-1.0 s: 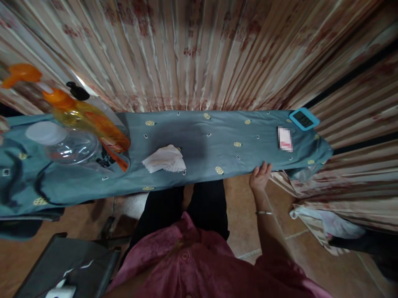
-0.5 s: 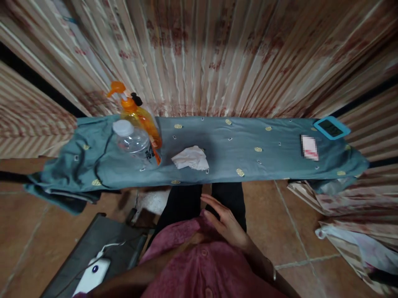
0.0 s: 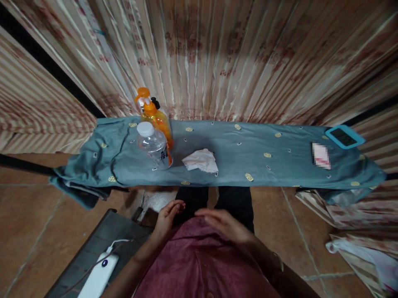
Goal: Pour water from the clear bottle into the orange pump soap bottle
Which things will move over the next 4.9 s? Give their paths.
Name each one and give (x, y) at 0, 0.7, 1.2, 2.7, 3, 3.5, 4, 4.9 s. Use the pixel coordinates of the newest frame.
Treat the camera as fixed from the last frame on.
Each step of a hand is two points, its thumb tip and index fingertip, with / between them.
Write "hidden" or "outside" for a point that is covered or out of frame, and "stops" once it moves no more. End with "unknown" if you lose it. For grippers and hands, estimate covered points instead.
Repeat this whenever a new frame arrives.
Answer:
white cloth wipe: (201, 161) (192, 167) (211, 174) (203, 158) (203, 161) (198, 166) stops
white bottle cap: (145, 128) (145, 128) (145, 128) (145, 128) (147, 132) (158, 129) stops
white power bank: (99, 276) (99, 276) (99, 276) (99, 276) (99, 276) (99, 276) (99, 276) (144, 242)
left hand: (182, 204)/(184, 204) (187, 188)/(175, 172) unknown
right hand: (204, 218)/(195, 217) (200, 172)/(197, 171) (223, 162)/(224, 163) (208, 156)/(215, 147) (210, 156)/(216, 148) (210, 159)/(219, 150) (210, 161)/(219, 150) (157, 222)/(162, 220)

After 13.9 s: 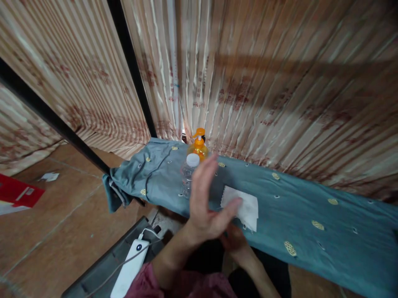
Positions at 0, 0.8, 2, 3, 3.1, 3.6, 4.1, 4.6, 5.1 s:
clear plastic water bottle: (188, 176) (191, 179) (205, 184) (203, 183) (204, 182) (205, 183) (205, 184) (204, 180) (203, 171)
white bottle cap: (193, 160) (196, 163) (208, 170) (280, 225) (281, 226) (288, 225) stops
orange soap bottle: (198, 151) (198, 151) (198, 151) (198, 151) (198, 151) (198, 151) (195, 157) (241, 167) (249, 194)
orange pump head with tube: (200, 139) (200, 139) (200, 139) (200, 139) (200, 139) (200, 139) (196, 141) (272, 148) (272, 175)
left hand: (238, 203)/(215, 166) (203, 185)/(185, 167) (213, 193)/(199, 171) (212, 192)/(196, 170) (212, 192)/(196, 170) (212, 194)/(198, 171) (212, 195)/(197, 171) (212, 190)/(196, 169) (211, 179)/(193, 159)
right hand: (213, 227)/(211, 217) (186, 165)/(198, 163) (212, 173)/(209, 170) (275, 223)/(278, 219) (278, 227)/(283, 222) (234, 169)/(235, 158) (191, 150)/(192, 143) (258, 154)/(258, 152) (260, 183)/(261, 176)

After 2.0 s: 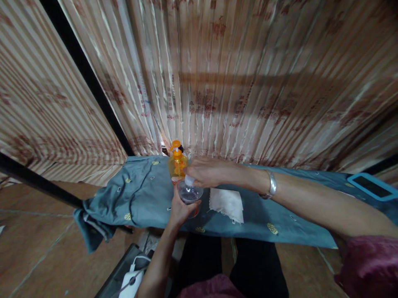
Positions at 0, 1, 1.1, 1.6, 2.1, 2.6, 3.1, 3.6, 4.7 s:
clear plastic water bottle: (190, 193) (189, 192) (189, 191) (190, 192) (191, 192) (188, 189) (186, 181) (190, 182) (190, 182)
white bottle cap: (189, 180) (261, 213) (262, 213) (265, 210) stops
orange soap bottle: (177, 165) (177, 165) (177, 165) (177, 165) (176, 168) (220, 169) (234, 190) (231, 186) (231, 184)
orange pump head with tube: (177, 150) (177, 150) (177, 150) (177, 150) (175, 154) (237, 149) (244, 171) (241, 168) (238, 168)
left hand: (199, 200)/(183, 181) (198, 199)/(180, 181) (198, 199)/(180, 181) (199, 201)/(182, 182) (198, 201)/(181, 182) (198, 197)/(180, 180) (196, 186)/(175, 171) (218, 212)/(205, 187) (236, 187)/(230, 172)
right hand: (194, 181)/(191, 178) (257, 212)/(260, 207) (260, 214)/(264, 209) (212, 173)/(212, 163) (171, 164)/(171, 156) (228, 157)/(229, 154) (235, 180)/(236, 174) (234, 177)/(231, 171) (228, 176)/(236, 167)

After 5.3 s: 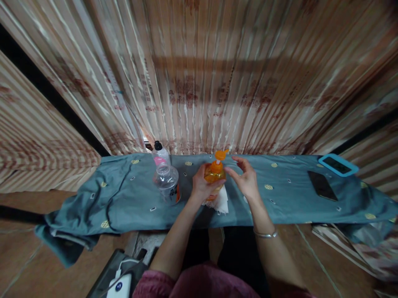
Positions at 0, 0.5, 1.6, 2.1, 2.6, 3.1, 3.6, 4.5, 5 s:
clear plastic water bottle: (167, 183) (167, 183) (167, 183) (167, 183) (167, 183) (167, 183) (167, 183) (168, 185) (186, 205)
orange pump head with tube: (218, 161) (218, 163) (251, 132) (291, 132) (272, 177) (266, 192) (267, 195) stops
left hand: (222, 182)/(213, 167) (223, 181)/(213, 167) (225, 182)/(213, 167) (224, 182)/(213, 168) (223, 181)/(211, 167) (222, 182)/(209, 165) (221, 187)/(208, 165) (179, 189)/(160, 177) (200, 217)/(184, 194)
right hand: (222, 169)/(230, 160) (229, 169)/(234, 160) (241, 142)/(243, 135) (280, 139)/(282, 131) unknown

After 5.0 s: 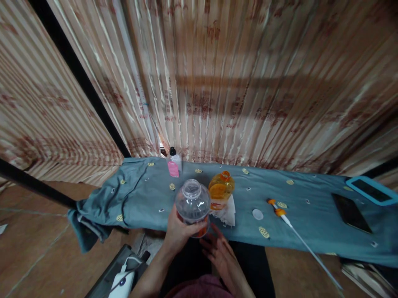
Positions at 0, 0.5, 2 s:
clear plastic water bottle: (193, 206) (260, 236) (267, 239)
left hand: (206, 222)/(192, 198) (279, 285)/(259, 220) (233, 202)/(226, 182)
right hand: (219, 239)/(212, 227) (278, 272)/(264, 260) (296, 271)/(280, 257)

